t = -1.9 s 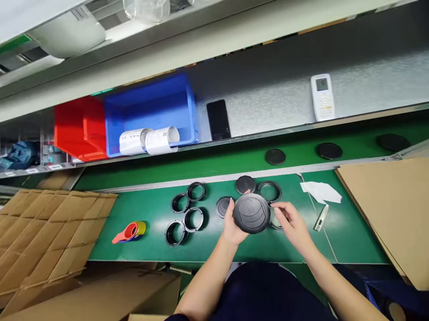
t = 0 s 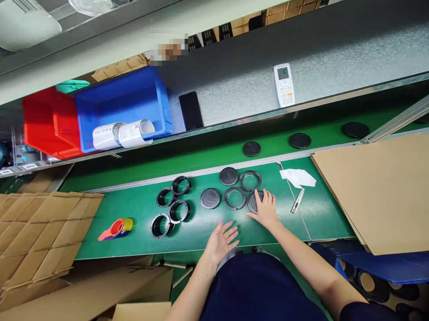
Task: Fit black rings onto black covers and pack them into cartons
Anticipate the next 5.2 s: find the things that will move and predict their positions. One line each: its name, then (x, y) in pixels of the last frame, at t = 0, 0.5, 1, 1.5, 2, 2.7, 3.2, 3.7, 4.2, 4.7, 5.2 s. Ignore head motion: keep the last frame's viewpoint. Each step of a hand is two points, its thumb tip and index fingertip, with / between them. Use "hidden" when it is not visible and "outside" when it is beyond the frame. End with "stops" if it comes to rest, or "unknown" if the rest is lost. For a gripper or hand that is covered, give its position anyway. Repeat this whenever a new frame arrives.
black round vent cover: (257, 202) (259, 207) (263, 210) stops
black round vent cover: (251, 149) (251, 149) (240, 145) (226, 191) (240, 202) (239, 206) (247, 180) (246, 175) (253, 178) stops
black round vent cover: (300, 141) (300, 141) (300, 141) (300, 141) (300, 141) (300, 141) (300, 141) (300, 141) (274, 161) (236, 190) (242, 218)
left hand: (222, 221)/(232, 222) (212, 228)/(219, 228) (206, 223)/(209, 222) (211, 180)/(224, 174) (218, 188)/(236, 182) (225, 193)/(242, 193) (217, 196)/(227, 198) (217, 204)/(220, 205) (224, 199)/(226, 199) (216, 184)/(234, 178) (217, 199)/(243, 200)
right hand: (248, 213)/(256, 192) (253, 195)/(257, 182) (242, 148)/(245, 152) (241, 187)/(240, 187) (248, 193)/(237, 193) (244, 226)/(238, 202) (242, 190)/(245, 169) (240, 175)/(241, 163) unknown

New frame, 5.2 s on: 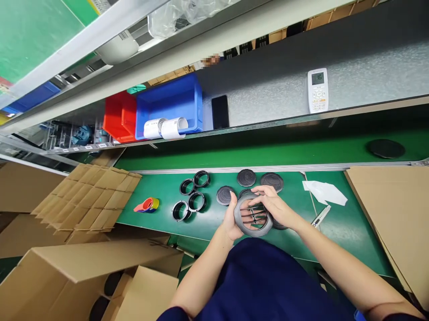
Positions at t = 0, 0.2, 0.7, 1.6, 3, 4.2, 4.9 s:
black round vent cover: (253, 214) (250, 216) (238, 227) (243, 198) hidden (246, 203) (246, 203)
black round vent cover: (246, 177) (246, 177) (246, 177) (246, 177) (221, 207) (207, 212) (204, 217)
left hand: (232, 193)/(257, 199) (230, 195)/(255, 202) (227, 208)/(246, 218) (206, 212)/(213, 215) (203, 191)/(222, 190) (190, 204)/(204, 199) (193, 207)/(204, 205)
right hand: (261, 199)/(249, 204) (263, 199)/(249, 204) (236, 243)/(233, 211) (241, 191)/(245, 180) (215, 188)/(213, 187) (214, 204)/(208, 199) (201, 225)/(198, 202)

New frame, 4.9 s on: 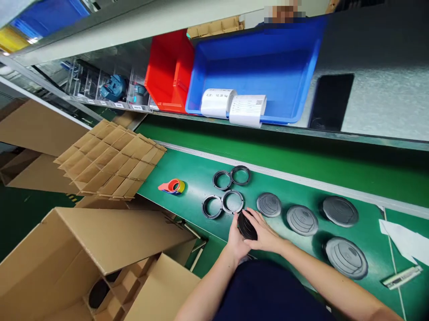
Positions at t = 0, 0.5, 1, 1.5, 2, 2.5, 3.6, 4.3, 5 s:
black round vent cover: (247, 226) (237, 174) (245, 178) (250, 180) (250, 180) (250, 180) (250, 180) (250, 180) (247, 181)
black round vent cover: (269, 205) (269, 205) (269, 205) (269, 205) (262, 217) (265, 232) (237, 224) (233, 213) (242, 211)
left hand: (239, 212)/(252, 215) (219, 217)/(227, 217) (224, 212)/(229, 211) (226, 215)/(229, 213) (245, 208)/(255, 212) (249, 215)/(263, 206) (228, 220)/(242, 221) (204, 216)/(206, 221) (250, 230)/(246, 200)
right hand: (246, 237)/(244, 207) (233, 184)/(234, 166) (240, 184)/(242, 167) (256, 173)/(260, 168) (265, 210)/(270, 207) (277, 229)/(265, 222) (237, 241)/(233, 208) (226, 220)/(226, 199) (244, 188)/(246, 171)

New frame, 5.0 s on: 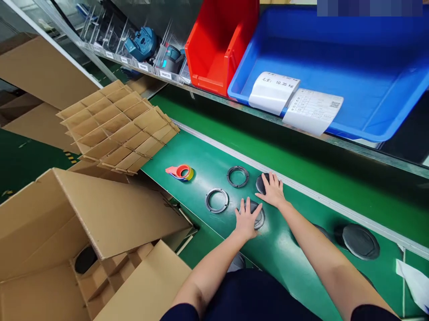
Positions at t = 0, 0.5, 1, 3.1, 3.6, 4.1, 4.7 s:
black round vent cover: hidden hidden hidden (351, 280) hidden hidden (137, 225)
black round vent cover: (320, 235) (320, 235) (320, 235) (320, 235) (320, 252) (124, 311) (124, 242)
black round vent cover: (265, 185) (269, 203) hidden hidden (112, 261) stops
black round vent cover: (254, 216) (240, 244) (98, 319) hidden (90, 285) stops
left hand: (259, 237)/(261, 204) (252, 268)/(228, 221) outside/(76, 317) unknown
right hand: (259, 191)/(265, 174) (267, 211)/(277, 190) unknown

